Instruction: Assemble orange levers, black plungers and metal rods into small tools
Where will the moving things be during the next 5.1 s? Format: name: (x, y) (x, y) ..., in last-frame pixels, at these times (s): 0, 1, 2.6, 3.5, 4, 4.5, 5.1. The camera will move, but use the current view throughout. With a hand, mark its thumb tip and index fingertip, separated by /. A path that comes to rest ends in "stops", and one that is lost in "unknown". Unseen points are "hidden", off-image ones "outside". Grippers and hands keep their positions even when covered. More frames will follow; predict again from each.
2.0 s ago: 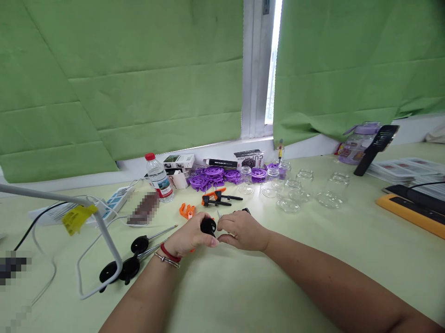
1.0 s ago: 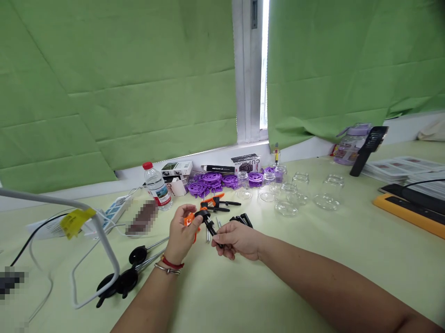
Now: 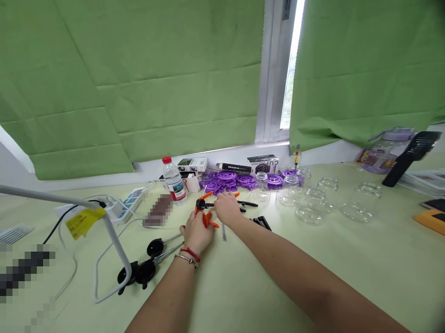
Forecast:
black plunger with metal rod: (156, 247) (156, 247) (164, 229) (236, 248) (242, 240) (236, 232) (230, 228)
orange lever: (208, 220) (206, 222) hidden (205, 222) (231, 238) (244, 231) (252, 216)
left hand: (211, 224)/(208, 220) (208, 221)/(201, 223) (197, 211)/(197, 204) (202, 221)/(200, 218) (233, 218)/(235, 223) (243, 214)/(242, 215) (243, 220)/(233, 212)
right hand: (214, 206)/(217, 208) (222, 209)/(220, 211) (196, 216)/(193, 218) (263, 237)/(258, 243) (267, 228)/(258, 236) (264, 230)/(260, 226) (261, 223)/(262, 226)

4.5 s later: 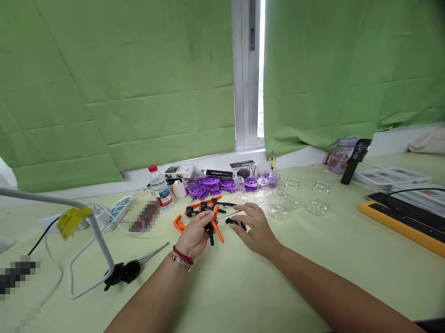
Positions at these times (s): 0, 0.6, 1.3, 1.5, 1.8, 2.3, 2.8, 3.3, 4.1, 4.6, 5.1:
black plunger with metal rod: (209, 228) (206, 225) (206, 226) (206, 226) (210, 229) (214, 230) (216, 230) (217, 230) (190, 220) (193, 223) (194, 223)
orange lever: (216, 227) (224, 214) (237, 208) (235, 211) (228, 221) (225, 226) (225, 222) (221, 228) (197, 211) stops
left hand: (216, 212)/(216, 214) (216, 218)/(210, 212) (217, 225)/(211, 218) (217, 225)/(211, 218) (224, 232)/(217, 220) (228, 236)/(220, 221) (226, 235)/(217, 216) (221, 236)/(218, 215) (182, 214)/(186, 209) (185, 215)/(190, 212) (186, 215)/(191, 212)
right hand: (234, 225)/(231, 222) (231, 219)/(232, 222) (246, 213)/(247, 219) (244, 214)/(247, 221) (237, 224)/(239, 228) (235, 222)/(236, 227) (237, 219)/(237, 226) (236, 222)/(237, 229) (228, 237)/(224, 234) (216, 241)/(216, 241) (212, 241)/(211, 239)

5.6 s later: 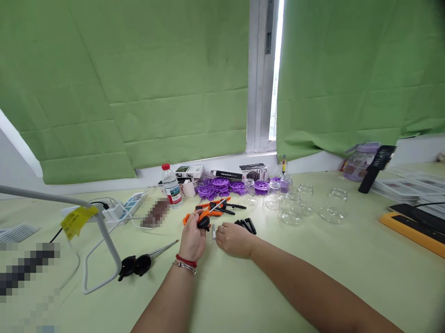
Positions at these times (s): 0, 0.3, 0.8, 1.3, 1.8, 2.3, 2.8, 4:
black plunger with metal rod: (204, 223) (206, 224) (226, 234) (232, 239) (234, 242) (230, 236) (230, 234) (208, 217)
orange lever: (210, 214) (212, 215) (233, 227) (239, 234) (242, 236) (228, 231) (224, 231) (203, 208)
short metal pin: hidden (228, 214) (230, 216) (230, 225) (231, 228) hidden hidden hidden
left hand: (198, 213)/(202, 211) (200, 213)/(205, 211) (221, 219)/(228, 217) (228, 223)/(237, 225) (232, 227)/(239, 230) (224, 221)/(230, 224) (223, 221)/(231, 228) (203, 212)/(209, 211)
right hand: (220, 240)/(220, 241) (235, 214)/(229, 216) (234, 210)/(234, 209) (233, 221)/(229, 223) (233, 223)/(231, 222) (229, 239)/(224, 238) (234, 235)/(226, 233) (245, 232)/(250, 230)

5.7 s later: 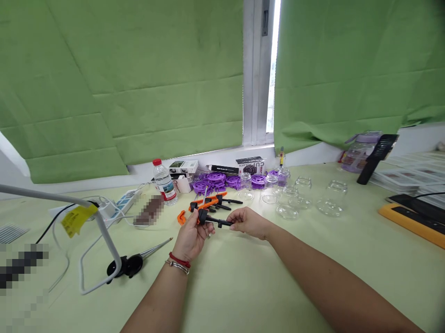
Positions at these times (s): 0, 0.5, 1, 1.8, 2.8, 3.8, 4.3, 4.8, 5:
black plunger with metal rod: (203, 216) (204, 218) (206, 219) (196, 214) (203, 214) (212, 217) (213, 220) stops
black stick handle: (222, 222) (223, 222) (223, 224) (211, 227) (215, 222) (219, 225) (220, 229) (223, 233) (223, 234)
left hand: (198, 209)/(207, 211) (200, 210)/(209, 212) (203, 211)/(211, 214) (194, 212)/(194, 207) (208, 213)/(203, 204) (227, 239)/(213, 208) (225, 242)/(215, 211) (228, 241)/(218, 217) (229, 240)/(219, 219)
right hand: (228, 231)/(228, 226) (227, 229)/(228, 225) (229, 232)/(228, 227) (214, 235)/(217, 234) (218, 226)/(216, 232) (219, 228)/(221, 236) stops

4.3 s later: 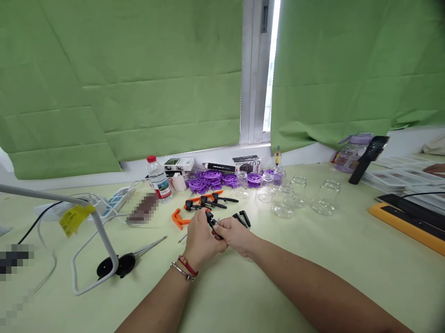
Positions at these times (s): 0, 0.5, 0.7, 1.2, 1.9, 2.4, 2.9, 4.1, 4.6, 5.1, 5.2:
black plunger with metal rod: (209, 217) (210, 219) (210, 220) (195, 213) (199, 218) (199, 220) (202, 224) (203, 225) (201, 224) stops
black stick handle: (216, 227) (218, 231) (219, 232) (205, 224) (208, 228) stops
left hand: (220, 240)/(210, 209) (224, 239)/(213, 215) (224, 238)/(214, 217) (215, 228)/(195, 204) (218, 235)/(203, 213) (218, 236)/(205, 216) (218, 242)/(210, 220) (218, 243)/(211, 224) (216, 239)/(209, 220) stops
right hand: (211, 227)/(216, 236) (212, 227)/(217, 237) (212, 227)/(218, 236) (225, 212)/(220, 211) (227, 221)/(224, 225) (219, 216)/(219, 218) (212, 230)/(209, 231) (213, 231)/(212, 229) (215, 233)/(214, 232) (214, 233)/(217, 234) (210, 230)/(216, 239)

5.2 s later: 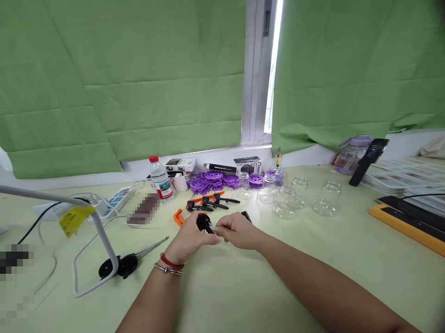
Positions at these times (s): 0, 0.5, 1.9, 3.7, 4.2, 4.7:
black plunger with metal rod: (204, 222) (204, 220) (182, 197) (176, 205) stops
black plunger with metal rod: (128, 265) (128, 265) (128, 265) hidden (165, 215) (193, 214)
orange lever: (179, 218) (179, 218) (183, 219) (179, 217) (199, 224) (200, 223)
black stick handle: (211, 231) (211, 233) (195, 200) (191, 203) hidden hidden
left hand: (220, 238)/(210, 219) (221, 243)/(208, 211) (182, 217)/(181, 212) (212, 222)/(206, 212) (192, 212)/(192, 212) (195, 204)/(197, 208)
right hand: (214, 230)/(219, 240) (209, 231)/(218, 243) (200, 202)/(204, 203) unknown

